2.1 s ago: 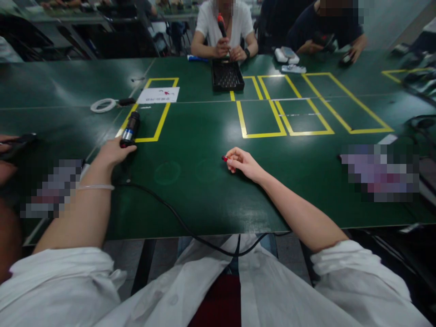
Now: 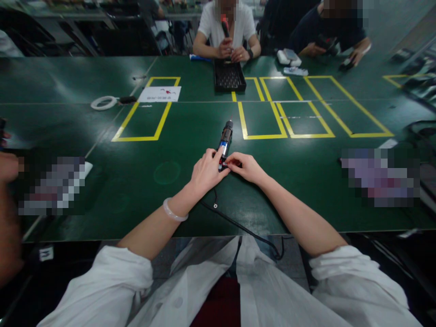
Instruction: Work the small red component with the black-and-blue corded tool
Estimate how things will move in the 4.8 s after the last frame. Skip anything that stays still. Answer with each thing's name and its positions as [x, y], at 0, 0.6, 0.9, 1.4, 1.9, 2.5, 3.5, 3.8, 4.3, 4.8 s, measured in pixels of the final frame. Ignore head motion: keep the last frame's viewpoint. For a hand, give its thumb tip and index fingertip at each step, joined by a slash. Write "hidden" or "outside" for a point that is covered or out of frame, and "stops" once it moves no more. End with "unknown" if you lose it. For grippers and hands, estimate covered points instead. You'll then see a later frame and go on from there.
black-and-blue corded electric screwdriver: [225, 144] [223, 142] [204, 137] [141, 130] [124, 131] [124, 127] [120, 135] stops
small red component: [224, 164] [220, 163] [200, 157] [137, 149] [125, 150] [122, 137] [226, 162] stops
left hand: [227, 168]/[224, 148] [225, 165]/[221, 146] [207, 158]/[200, 141] [148, 145]/[135, 138] [131, 149]/[118, 143] [132, 141]/[127, 137] [225, 159]/[226, 162] [228, 163]/[226, 162] stops

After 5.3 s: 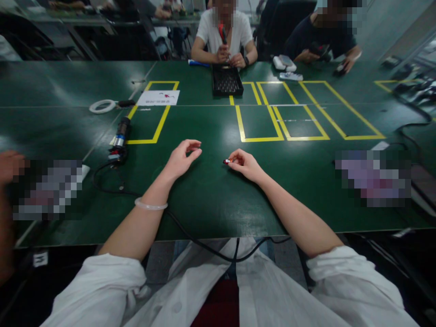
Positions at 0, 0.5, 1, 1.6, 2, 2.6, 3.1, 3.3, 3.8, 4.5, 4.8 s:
black-and-blue corded electric screwdriver: [121, 139] [121, 137] [151, 138] [222, 145] [223, 147] [226, 145] [227, 146] [223, 146] [165, 140] [128, 136] [125, 136]
small red component: [226, 162] [226, 164] [226, 166] [228, 161] [227, 165] [224, 164] [221, 163] [214, 164] [160, 158] [129, 153] [120, 150]
left hand: [201, 151]/[200, 145] [133, 158]/[119, 152] [162, 159]/[154, 150] [221, 170]/[219, 150] [222, 172]/[220, 152] [225, 168]/[220, 149] [225, 165]/[219, 148] [219, 165]/[214, 147] [167, 158]/[158, 144] [136, 152]/[121, 145] [126, 149]/[117, 151]

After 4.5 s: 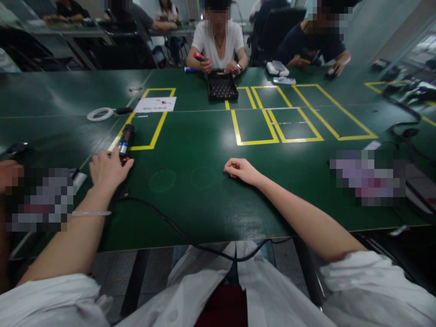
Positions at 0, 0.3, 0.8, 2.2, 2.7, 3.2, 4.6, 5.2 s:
small red component: [126, 160] [118, 157] [202, 149] [226, 168] stops
left hand: [133, 158]/[118, 152] [124, 156]/[114, 159] [200, 150]/[204, 150] [228, 172]/[225, 168] [226, 172]/[223, 166] [226, 174]/[223, 166] [225, 172]/[223, 168] [225, 170]/[223, 166]

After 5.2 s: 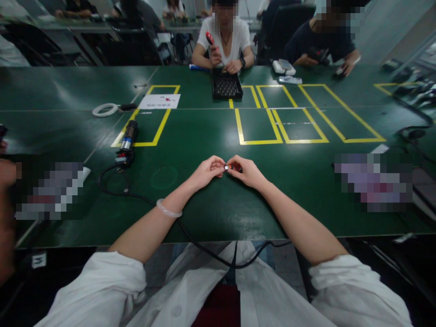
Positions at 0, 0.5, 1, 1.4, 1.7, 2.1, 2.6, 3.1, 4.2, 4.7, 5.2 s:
black-and-blue corded electric screwdriver: [127, 142] [127, 142] [127, 141] [129, 140] [150, 140] [208, 147] [222, 153] [223, 153] [167, 139] [120, 139] [120, 139]
small red component: [227, 168] [227, 166] [226, 167] [226, 167] [226, 168] [226, 167] [223, 173] [220, 173] [163, 155] [121, 153] [119, 151]
left hand: [226, 169]/[224, 165] [187, 147]/[187, 143] [140, 156]/[122, 153] [142, 155]/[126, 148] [161, 157]/[151, 149] [208, 169]/[205, 151] [222, 178]/[222, 157] [224, 178]/[221, 157] [171, 154]/[161, 143] [130, 152]/[116, 148] [126, 154]/[118, 153]

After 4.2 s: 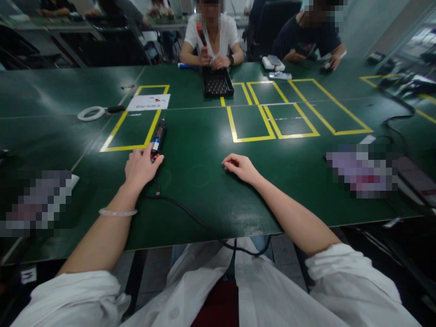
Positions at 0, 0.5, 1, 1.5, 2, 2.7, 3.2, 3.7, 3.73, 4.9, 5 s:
black-and-blue corded electric screwdriver: [157, 141] [108, 143] [107, 143] stops
small red component: [155, 157] [111, 157] [108, 155] [149, 148] [217, 168] stops
left hand: [163, 156]/[152, 145] [120, 156]/[105, 153] [115, 158]/[107, 158] [153, 152]/[151, 148] [218, 168]/[220, 157] [218, 174]/[220, 162] [218, 175]/[216, 171] [218, 173]/[215, 171] [217, 173]/[215, 171] [218, 174]/[214, 165] [218, 174]/[215, 166]
right hand: [224, 164]/[223, 165] [224, 165]/[223, 166] [224, 165]/[222, 167] [223, 166]/[223, 168] [225, 168]/[221, 164] [217, 175]/[217, 172] [217, 177]/[217, 169] [217, 173]/[217, 168] stops

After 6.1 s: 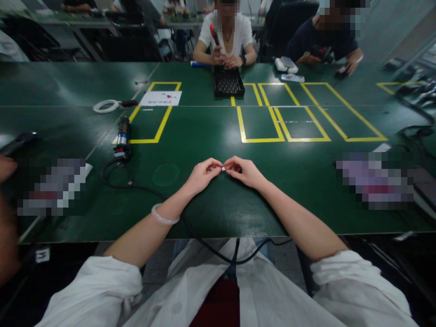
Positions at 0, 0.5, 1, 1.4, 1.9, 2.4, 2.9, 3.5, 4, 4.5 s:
black-and-blue corded electric screwdriver: [123, 138] [123, 138] [122, 137] [146, 138] [209, 145] [226, 150] [227, 148] [228, 147] [217, 147] [156, 139]
small red component: [223, 169] [225, 166] [225, 168] [224, 167] [226, 164] [225, 165] [224, 168] [223, 167] [209, 166] [154, 158]
left hand: [223, 169]/[223, 167] [172, 147]/[168, 139] [137, 155]/[120, 148] [158, 158]/[145, 147] [210, 167]/[206, 150] [221, 174]/[222, 155] [225, 173]/[222, 155] [225, 170]/[222, 152] [212, 170]/[208, 151] [158, 158]/[148, 146]

